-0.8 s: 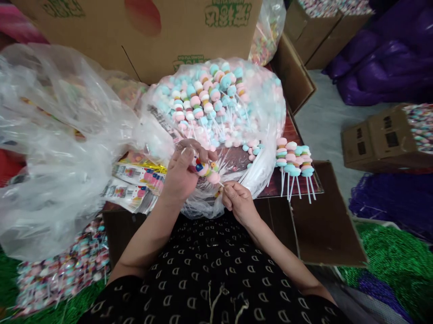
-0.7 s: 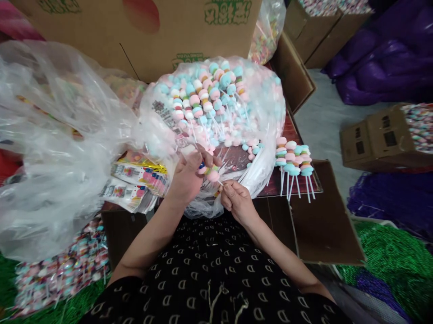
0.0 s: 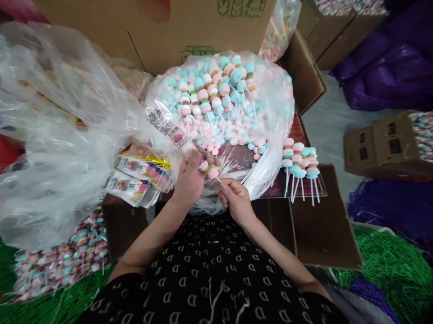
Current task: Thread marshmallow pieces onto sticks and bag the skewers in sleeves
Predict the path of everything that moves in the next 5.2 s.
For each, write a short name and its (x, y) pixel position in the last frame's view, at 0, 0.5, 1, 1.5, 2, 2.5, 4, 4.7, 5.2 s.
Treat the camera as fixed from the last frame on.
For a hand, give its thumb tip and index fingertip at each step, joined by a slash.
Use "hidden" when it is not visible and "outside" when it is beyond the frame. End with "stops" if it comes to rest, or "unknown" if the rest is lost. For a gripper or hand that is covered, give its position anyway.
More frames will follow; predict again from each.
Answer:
pastel marshmallow skewer: (208, 169) (202, 170) (201, 170) (203, 168) (201, 166) (198, 166) (209, 161) (215, 163) (211, 163)
clear printed plastic sleeve: (174, 133) (168, 144) (174, 147) (178, 147) (185, 145) (183, 147) (212, 144) (222, 154) (215, 149)
left hand: (198, 145)/(205, 158) (168, 130)/(179, 130) (178, 130)/(190, 148) (190, 144)/(200, 154) (200, 150)/(205, 158) (193, 146)/(198, 149) (217, 171)/(211, 178) (217, 170)/(212, 181) (218, 171)/(216, 176)
right hand: (221, 183)/(217, 186) (225, 185)/(222, 185) (222, 183)/(218, 194) (219, 183)/(212, 185) (215, 182)/(209, 186) (211, 182)/(203, 183) (218, 167)/(213, 164) (220, 174)/(217, 178) (222, 174)/(216, 170)

